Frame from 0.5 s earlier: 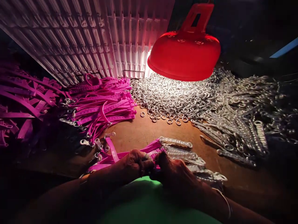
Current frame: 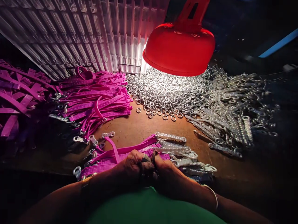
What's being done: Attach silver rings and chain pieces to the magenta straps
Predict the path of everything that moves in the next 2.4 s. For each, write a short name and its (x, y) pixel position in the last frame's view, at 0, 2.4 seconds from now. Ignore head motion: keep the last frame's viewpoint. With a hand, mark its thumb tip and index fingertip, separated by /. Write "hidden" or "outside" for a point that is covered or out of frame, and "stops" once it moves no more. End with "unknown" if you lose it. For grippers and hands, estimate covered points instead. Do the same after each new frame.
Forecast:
magenta strap with clasp: (150, 154) (131, 151)
right hand: (151, 177)/(153, 171) (162, 154)/(154, 150)

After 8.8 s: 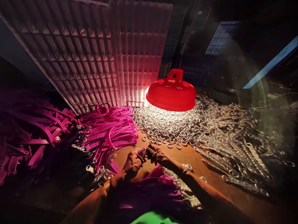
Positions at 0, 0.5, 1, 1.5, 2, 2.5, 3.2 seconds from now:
magenta strap with clasp: (141, 155) (135, 160) (136, 160) (137, 168) (140, 152) (149, 179) (149, 190)
left hand: (145, 156)/(146, 156) (144, 147)/(143, 152) (141, 138)/(143, 143) (146, 144)/(144, 152) (150, 150)/(146, 155) (158, 166)/(152, 175) (161, 199)/(153, 211)
right hand: (151, 156)/(148, 155) (148, 151)/(147, 150) unknown

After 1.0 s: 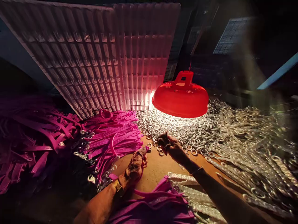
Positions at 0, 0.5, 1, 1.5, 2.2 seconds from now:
magenta strap with clasp: (141, 172) (142, 183) (145, 163) (155, 200) (156, 212)
left hand: (146, 147)/(148, 152) (152, 156)/(149, 164) (156, 162)/(152, 167) (166, 186)/(159, 196) outside

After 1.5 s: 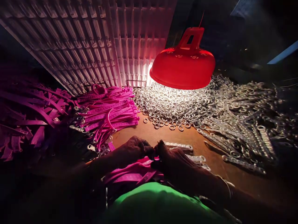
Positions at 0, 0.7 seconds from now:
magenta strap with clasp: (148, 159) (148, 168)
left hand: (158, 148)/(151, 156) (159, 177)/(151, 185)
right hand: (156, 164)/(153, 154) (160, 189)/(157, 183)

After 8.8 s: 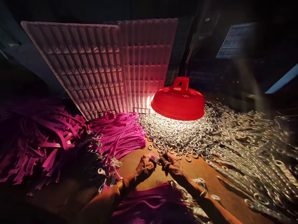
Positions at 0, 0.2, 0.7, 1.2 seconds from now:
magenta strap with clasp: (152, 159) (139, 178) (140, 177) (144, 178)
silver chain piece: (159, 162) (156, 160) (179, 168) hidden
left hand: (156, 163)/(155, 164) (154, 161)/(152, 166) (151, 150)/(155, 159) (154, 154)/(151, 158)
right hand: (160, 160)/(160, 161) (161, 163)/(159, 161) (168, 142)/(169, 143) (158, 151)/(159, 155)

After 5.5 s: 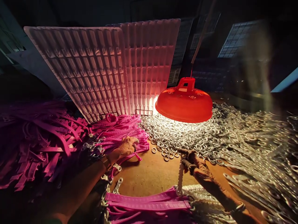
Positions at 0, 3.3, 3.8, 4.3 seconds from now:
magenta strap with clasp: (136, 155) (147, 176) (149, 182) (148, 188)
silver chain piece: (181, 175) (168, 163) hidden hidden
left hand: (134, 146)/(139, 144) (154, 150)/(154, 157) (160, 151)/(161, 162) (163, 161)/(158, 165)
right hand: (191, 166)/(178, 154) (168, 134)/(169, 138) (162, 152)/(165, 157) (161, 154)/(162, 157)

